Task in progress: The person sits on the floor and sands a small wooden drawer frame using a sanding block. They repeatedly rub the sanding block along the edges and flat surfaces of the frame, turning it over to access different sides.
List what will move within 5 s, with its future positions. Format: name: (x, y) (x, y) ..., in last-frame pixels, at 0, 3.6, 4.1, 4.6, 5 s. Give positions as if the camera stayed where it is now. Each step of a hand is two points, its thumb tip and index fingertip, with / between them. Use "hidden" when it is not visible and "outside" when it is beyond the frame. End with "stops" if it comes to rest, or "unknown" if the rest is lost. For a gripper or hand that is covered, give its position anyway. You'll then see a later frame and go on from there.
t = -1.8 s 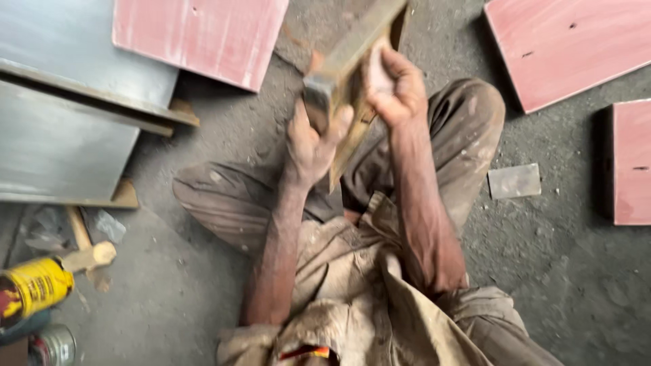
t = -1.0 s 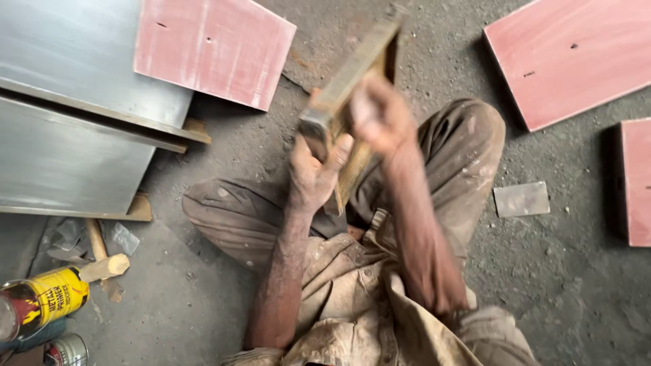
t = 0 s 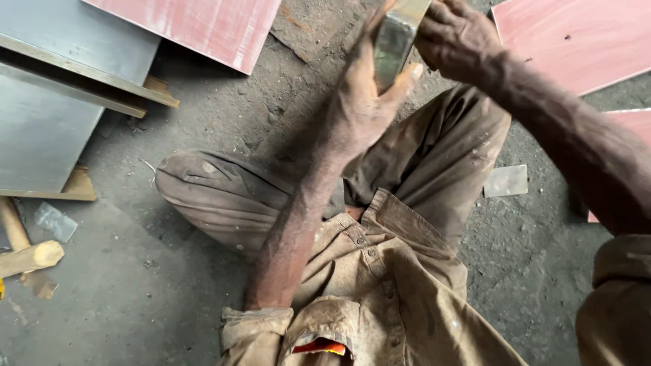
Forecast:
shallow yellow-brown drawer frame: (399, 36) (401, 77) (410, 68) (418, 58) (369, 75)
left hand: (413, 71)/(380, 14) (443, 50)/(429, 19) unknown
right hand: (443, 47)/(431, 36) (399, 60)/(395, 45) unknown

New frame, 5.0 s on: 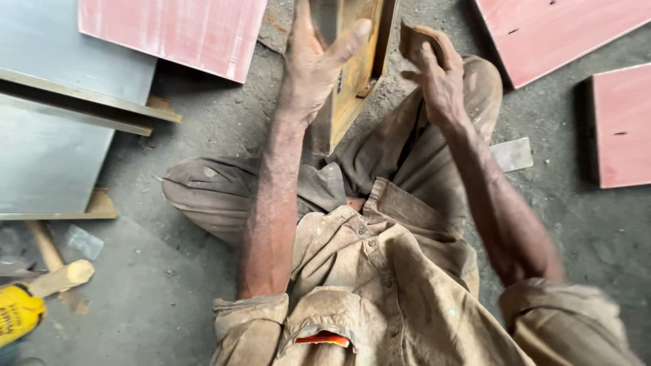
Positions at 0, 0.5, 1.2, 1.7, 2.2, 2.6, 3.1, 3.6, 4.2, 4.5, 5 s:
shallow yellow-brown drawer frame: (351, 61) (332, 48) (348, 39) (338, 55) (331, 61) (330, 63) (325, 50) (324, 55) (308, 51) (312, 57) (309, 61)
left hand: (360, 36)/outside (313, 22)/outside (329, 57)/(294, 5) (313, 76)/(281, 32) (300, 86)/(264, 44) (296, 86)/(261, 44) (291, 81)/(256, 38) (294, 69)/(260, 24) (276, 65)/(247, 26) (286, 73)/(254, 33) (283, 83)/(251, 46)
right hand: (410, 45)/(403, 29) (350, 15)/outside (353, 11)/outside (355, 25)/(361, 2) (344, 61)/(356, 55) (338, 75)/(351, 66) (326, 92)/(337, 80) (339, 64)/(346, 46) (312, 50)/(303, 14) (318, 47)/(318, 10) (332, 52)/(335, 26)

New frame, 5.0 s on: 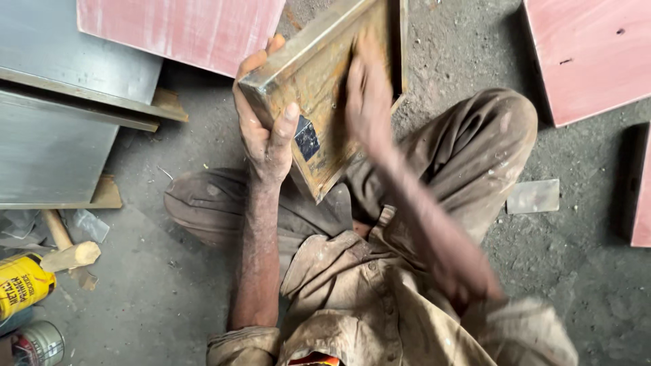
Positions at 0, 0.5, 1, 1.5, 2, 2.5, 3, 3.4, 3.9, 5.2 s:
shallow yellow-brown drawer frame: (325, 89) (335, 103) (324, 95) (325, 96) (317, 89) (322, 96) (316, 94) (322, 80) (320, 84) (333, 107)
small sandpaper pad: hidden hidden hidden hidden (337, 98) (339, 94) (341, 90) (343, 86) (339, 60) hidden
left hand: (294, 113)/(262, 69) (305, 124)/(271, 77) (280, 122)/(242, 73) (282, 121)/(246, 71) (265, 94)/(225, 56) (260, 86)/(247, 64) (265, 69)/(263, 73) (269, 62)/(271, 67) (272, 58)/(271, 63) (281, 58)/(286, 61)
right hand: (354, 65)/(361, 33) (361, 82)/(380, 72) (349, 92)/(366, 85) (351, 89)/(371, 76) (344, 123)/(334, 93) (355, 132)/(340, 107) (346, 116)/(336, 83) (345, 110)/(333, 80) (347, 103)/(335, 69) (317, 89)/(305, 75)

